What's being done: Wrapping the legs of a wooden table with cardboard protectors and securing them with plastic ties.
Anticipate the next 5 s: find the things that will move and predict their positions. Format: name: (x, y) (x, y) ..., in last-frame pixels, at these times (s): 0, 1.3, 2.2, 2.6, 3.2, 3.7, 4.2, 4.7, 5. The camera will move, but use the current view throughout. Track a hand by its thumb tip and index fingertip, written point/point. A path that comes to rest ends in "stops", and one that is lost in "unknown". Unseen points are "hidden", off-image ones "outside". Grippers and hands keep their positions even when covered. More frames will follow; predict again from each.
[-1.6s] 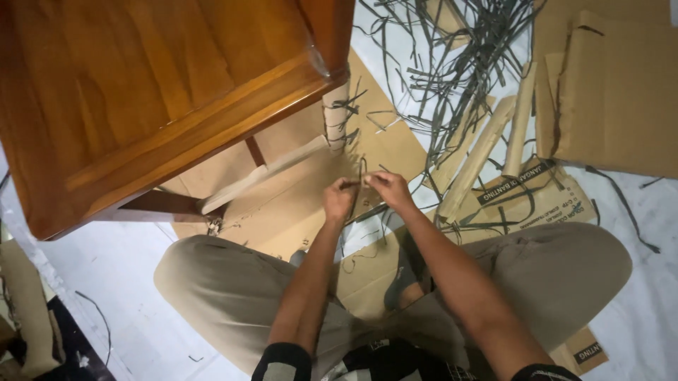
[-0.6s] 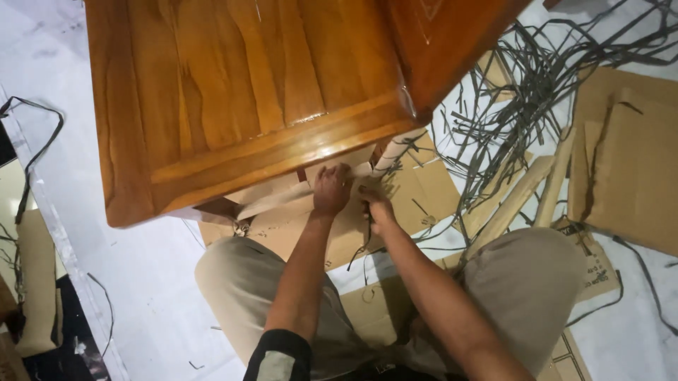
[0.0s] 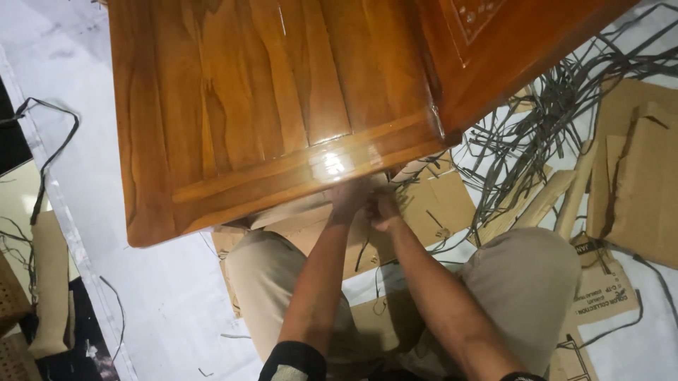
black plastic tie: (370, 215) (368, 202) (360, 181) (361, 184) (362, 187) (363, 190) stops
left hand: (366, 182)/(360, 186) (363, 165)/(353, 178) (364, 177)/(362, 176) (362, 183)/(365, 185) (365, 184)/(356, 172) (371, 194)/(360, 180) (373, 207)/(359, 184) (373, 183)/(368, 184) (367, 185)/(368, 181)
right hand: (370, 191)/(372, 193) (369, 200)/(369, 199) (373, 181)/(371, 175) (365, 160)/(370, 151) (362, 187)/(369, 170) (378, 199)/(376, 195) (366, 203)/(367, 193) (372, 202)/(372, 200) (370, 206)/(373, 198)

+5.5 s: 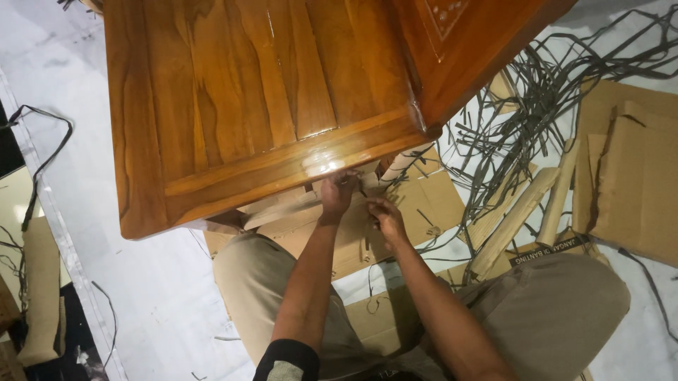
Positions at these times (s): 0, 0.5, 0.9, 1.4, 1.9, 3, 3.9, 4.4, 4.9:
left hand: (361, 178)/(362, 177) (367, 185)/(366, 181) (363, 191)/(369, 187) (367, 192)/(369, 188) (364, 192)/(366, 188) (367, 189)/(368, 185) (356, 183)/(354, 184) (350, 177)/(349, 180) (362, 183)/(359, 181)
right hand: (372, 206)/(368, 202) (363, 203)/(366, 198) (362, 198)/(363, 195) (369, 193)/(374, 191) (366, 198)/(368, 193) (370, 189)/(367, 190) (370, 188)/(370, 189) (373, 200)/(370, 197) (369, 196)/(372, 196)

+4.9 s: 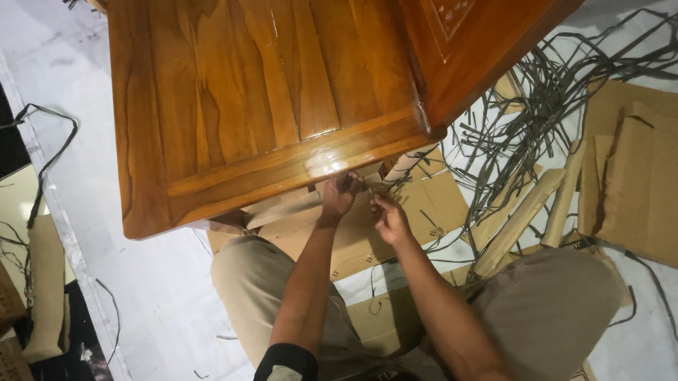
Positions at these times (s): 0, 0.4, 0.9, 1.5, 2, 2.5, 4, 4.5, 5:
black plastic tie: (367, 187) (362, 184) (363, 183) (364, 183) (366, 184) (363, 184) (362, 187) (364, 188) (359, 175)
left hand: (366, 181)/(364, 180) (367, 184)/(364, 182) (367, 188)/(368, 183) (370, 188)/(366, 183) (370, 190)/(367, 184) (368, 187)/(367, 185) (360, 179)/(358, 181) (354, 174)/(353, 177) (362, 181)/(353, 165)
right hand: (373, 194)/(377, 195) (363, 194)/(369, 187) (369, 188)/(371, 186) (372, 189)/(373, 189) (371, 187)/(376, 186) (371, 193)/(370, 186) (365, 197)/(371, 195) (367, 205)/(371, 202) (378, 222)/(380, 217)

